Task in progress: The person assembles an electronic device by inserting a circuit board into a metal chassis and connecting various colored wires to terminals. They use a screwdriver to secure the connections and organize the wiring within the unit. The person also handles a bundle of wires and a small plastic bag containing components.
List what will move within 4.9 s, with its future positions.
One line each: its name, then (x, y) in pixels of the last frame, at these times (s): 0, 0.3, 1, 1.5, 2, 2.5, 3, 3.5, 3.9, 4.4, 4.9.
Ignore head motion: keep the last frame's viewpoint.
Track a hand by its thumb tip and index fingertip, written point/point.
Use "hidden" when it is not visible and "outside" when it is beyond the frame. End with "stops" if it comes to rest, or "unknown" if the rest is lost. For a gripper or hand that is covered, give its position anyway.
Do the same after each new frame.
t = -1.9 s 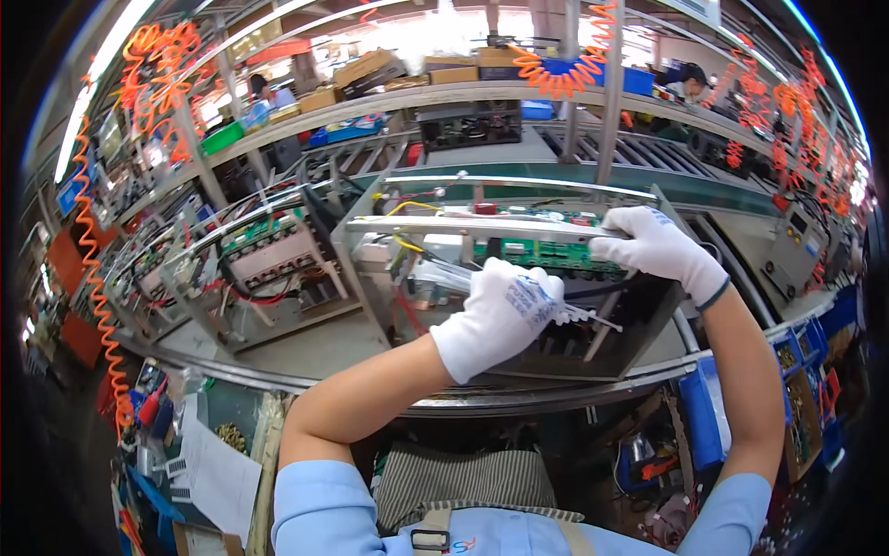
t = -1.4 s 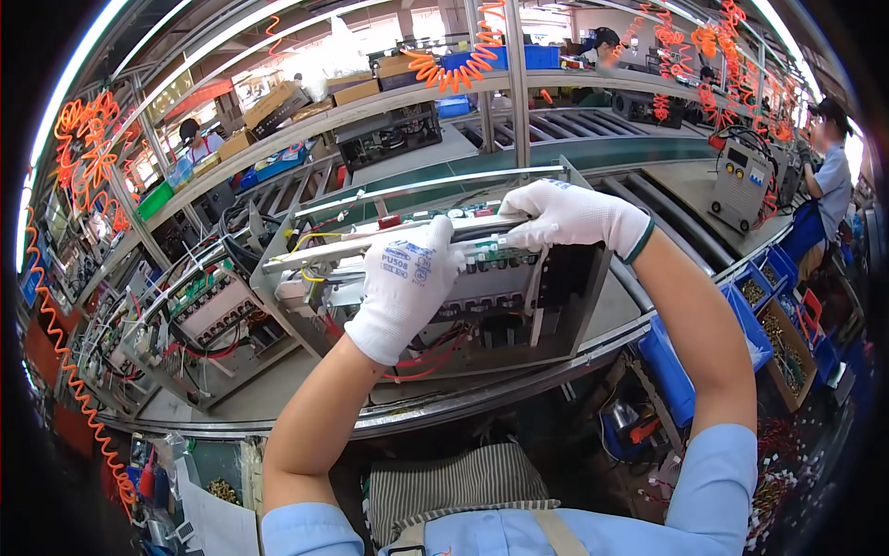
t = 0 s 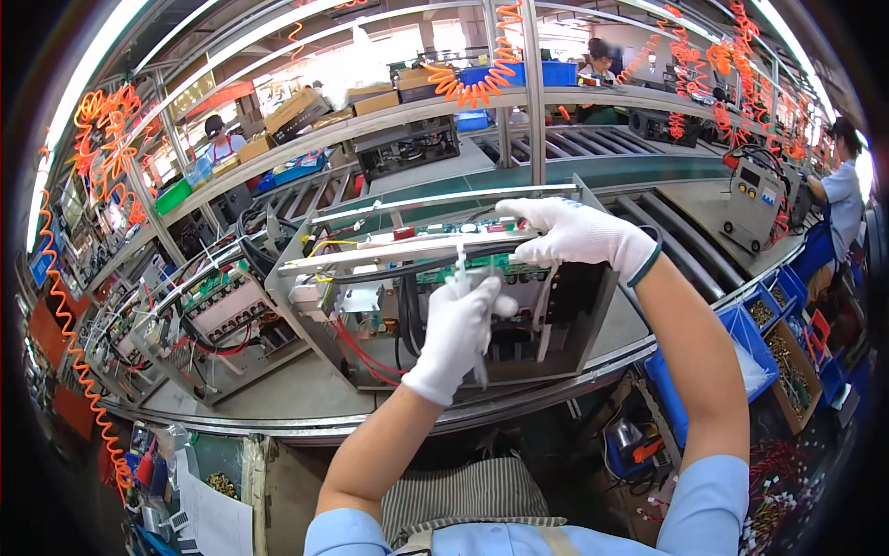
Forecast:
bundle of white zip ties: (469, 309) (492, 291) (479, 286) (474, 269) (482, 235) (484, 222) (487, 276) (446, 393) (452, 402) (352, 295) (359, 211)
thick black cable: (444, 260) (462, 257) (451, 262) (427, 263) (424, 264) (428, 263) (463, 255) (428, 262) stops
white zip tie: hidden hidden hidden hidden hidden hidden hidden hidden hidden (416, 327) (407, 225)
left hand: (492, 284)/(499, 283) (519, 271)/(524, 270) (509, 258)/(522, 265) (507, 240)/(518, 254) (509, 229)/(506, 246) (515, 228)/(515, 236) (510, 282)/(514, 293) (434, 388)/(451, 389) (445, 404)/(453, 406) (364, 312)/(380, 311) (369, 224)/(363, 212)
right hand: (516, 257)/(503, 222) (518, 259)/(500, 234) (513, 260)/(495, 232) (508, 258)/(495, 236) (518, 257)/(498, 243) (520, 261)/(496, 238) (541, 259)/(507, 210) (508, 368)/(502, 356) (482, 388)/(478, 374) (468, 276)/(466, 263) (432, 215)/(430, 200)

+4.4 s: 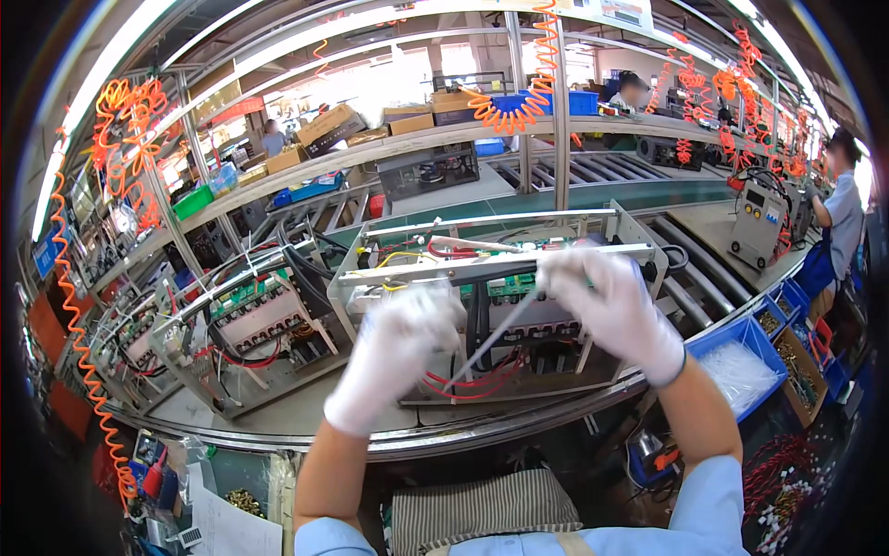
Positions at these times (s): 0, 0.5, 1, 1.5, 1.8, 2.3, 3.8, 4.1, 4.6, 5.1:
bundle of white zip ties: (433, 303) (429, 224) (436, 174) (397, 245) (447, 314) (512, 401) (467, 317) (484, 283) (493, 323) (464, 333)
thick black cable: (511, 272) (511, 272) (511, 272) (486, 279) (489, 274) (489, 273) (490, 282) (506, 276) (489, 273) (500, 279)
white zip tie: (497, 334) (472, 241) (472, 218) (442, 270) hidden hidden (490, 271) (497, 261) (493, 265) (489, 268)
left hand: (446, 319)/(460, 319) (440, 237)/(432, 225) (452, 205)/(447, 206) (398, 262)/(392, 262) (468, 378)/(470, 366) (520, 408)/(525, 403) (490, 289)/(498, 278) (495, 283)/(496, 276) (505, 315)/(490, 311) (488, 287)/(498, 276)
right hand: (548, 285)/(544, 274) (497, 232)/(493, 218) (496, 243)/(494, 245) (489, 282)/(483, 259) (488, 280)/(490, 267) (485, 277)/(486, 263) (497, 278)/(478, 230) (497, 274)/(479, 223) (496, 281)/(478, 248) (498, 282)/(478, 262)

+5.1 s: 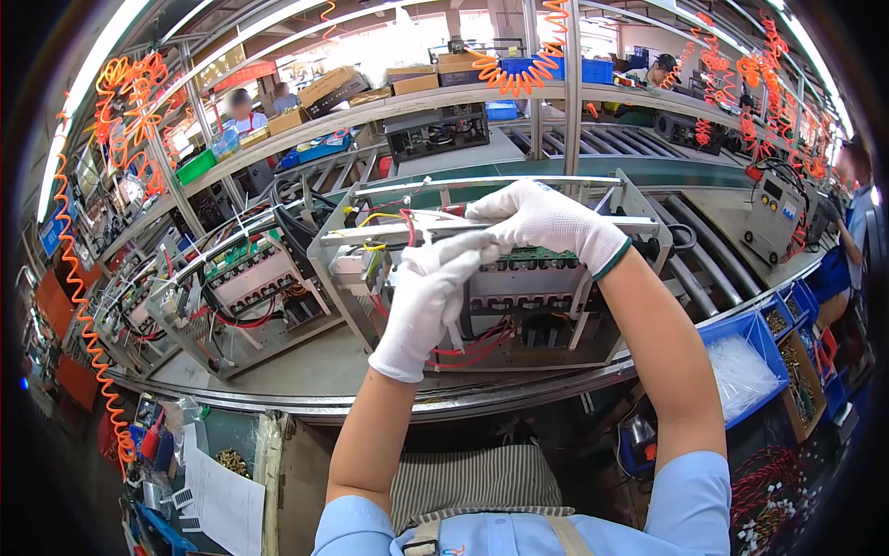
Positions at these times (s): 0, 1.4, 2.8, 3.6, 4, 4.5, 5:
bundle of white zip ties: (444, 299) (450, 222) (416, 271) (348, 252) (336, 189) (338, 214) (344, 222)
thick black cable: (486, 243) (486, 246) (476, 229) (444, 239) stops
red wire with white connector: (410, 225) (410, 225) (410, 225) (408, 219) (373, 182) (367, 209) (366, 223)
left hand: (472, 251)/(485, 240) (477, 225)/(480, 238) (441, 253)/(451, 234) (397, 229)/(400, 189) (340, 185)/(349, 173) (353, 206)/(353, 210) (357, 207)/(352, 222)
right hand: (487, 247)/(469, 224) (487, 242)/(465, 222) (496, 253)/(461, 201) (470, 207)/(464, 202) (434, 191)/(427, 193) (396, 201)/(405, 217) (407, 267)/(411, 222)

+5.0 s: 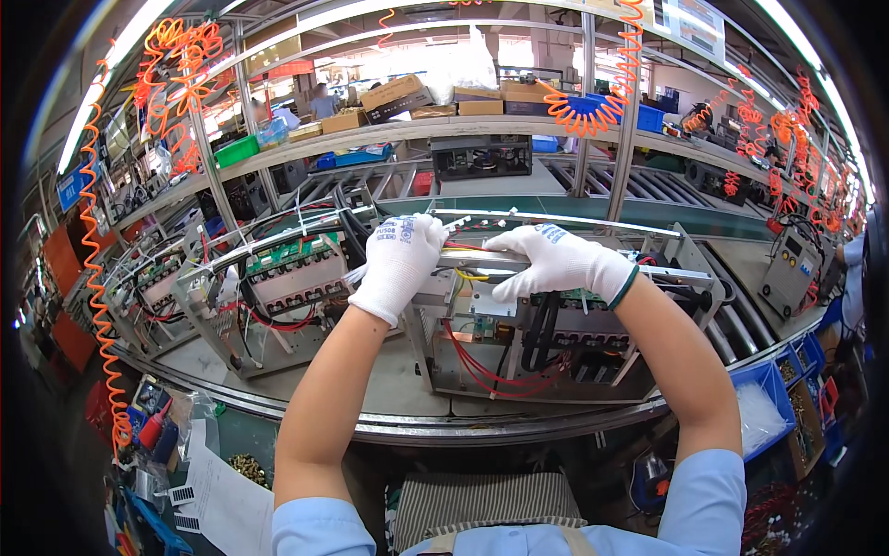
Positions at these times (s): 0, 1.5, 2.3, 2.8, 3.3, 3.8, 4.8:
bundle of white zip ties: (424, 239) (399, 284) (472, 450) (448, 378) (433, 331) (462, 312) (453, 309)
red wire with white connector: (461, 246) (472, 220) stops
left hand: (441, 226)/(430, 240) (455, 283)/(456, 269) (548, 552)/(609, 505) (458, 484)/(490, 464) (471, 327)/(481, 320) (487, 274)/(495, 270) (490, 285)/(494, 287)
right hand: (494, 296)/(492, 249) (483, 284)/(501, 273) (490, 275)/(499, 263) (487, 275)/(497, 267) (487, 276)/(492, 262) (483, 273)/(500, 258) (489, 274)/(488, 259)

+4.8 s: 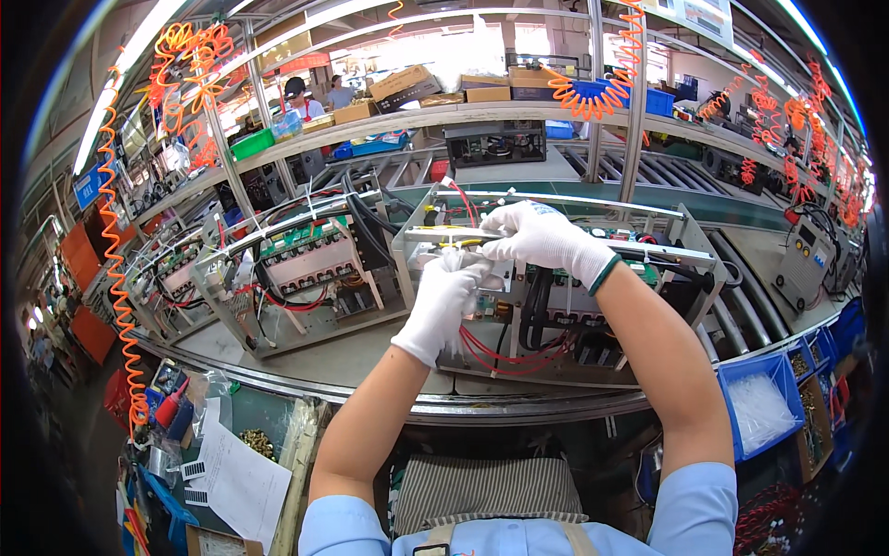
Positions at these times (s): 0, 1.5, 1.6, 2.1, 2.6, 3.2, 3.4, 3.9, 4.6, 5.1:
bundle of white zip ties: (451, 285) (464, 216) (464, 217) (438, 259) (414, 293) (473, 415) (490, 448) (520, 405) (483, 385) (459, 330)
white zip tie: (453, 243) (484, 235) (487, 236) (482, 240) (484, 244) (489, 234) stops
white zip tie: hidden hidden hidden hidden hidden hidden hidden hidden (539, 382) (599, 305)
left hand: (487, 262)/(492, 264) (483, 220)/(475, 231) (487, 218)/(475, 228) (467, 252)/(475, 257) (458, 278)/(463, 239) (474, 372)/(480, 350) (499, 460)/(503, 454) (523, 401)/(528, 364) (488, 378)/(503, 360) (531, 305)/(509, 311)
right hand: (486, 251)/(488, 238) (482, 256)/(484, 241) (484, 255)/(486, 240) (483, 254)/(479, 232) (509, 255)/(492, 230) (501, 388)/(484, 346) (503, 450)/(500, 438) (543, 396)/(540, 389) (556, 388)/(552, 372) (630, 340)/(627, 327)

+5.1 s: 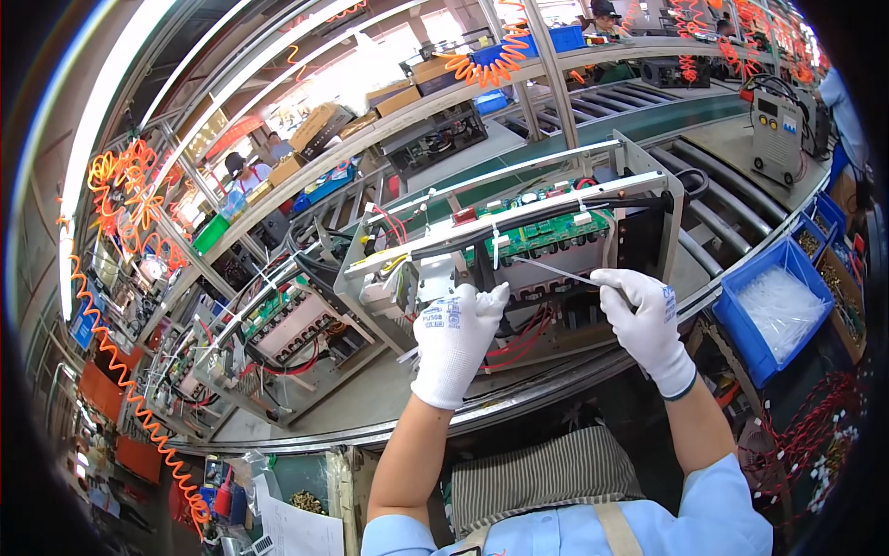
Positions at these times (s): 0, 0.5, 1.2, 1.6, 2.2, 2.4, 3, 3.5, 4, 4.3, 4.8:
bundle of white zip ties: (431, 345) (428, 290) (454, 323) (436, 277) (442, 280) (446, 280) (455, 318) (468, 312) (506, 406) (498, 397) (451, 343)
white zip tie: (558, 271) (506, 255) (477, 272) (474, 274) (469, 277) (473, 277) (472, 286) (464, 286) (472, 285) stops
left hand: (491, 296)/(473, 309) (439, 272)/(449, 277) (438, 276)/(441, 262) (462, 281)/(467, 274) (464, 280)/(463, 277) (470, 281)/(461, 273) (468, 311)/(468, 316) (477, 307)/(473, 312) (496, 413)/(506, 400) (490, 404)/(500, 397) (460, 333)/(466, 332)
right hand: (605, 294)/(596, 283) (528, 261)/(522, 255) (474, 271)/(482, 269) (491, 276)/(486, 271) (483, 280)/(482, 275) (484, 286)/(481, 277) (500, 281)/(481, 265) (468, 304)/(471, 302) (549, 379)/(543, 379) (520, 374)/(517, 370) (476, 342)/(488, 315)

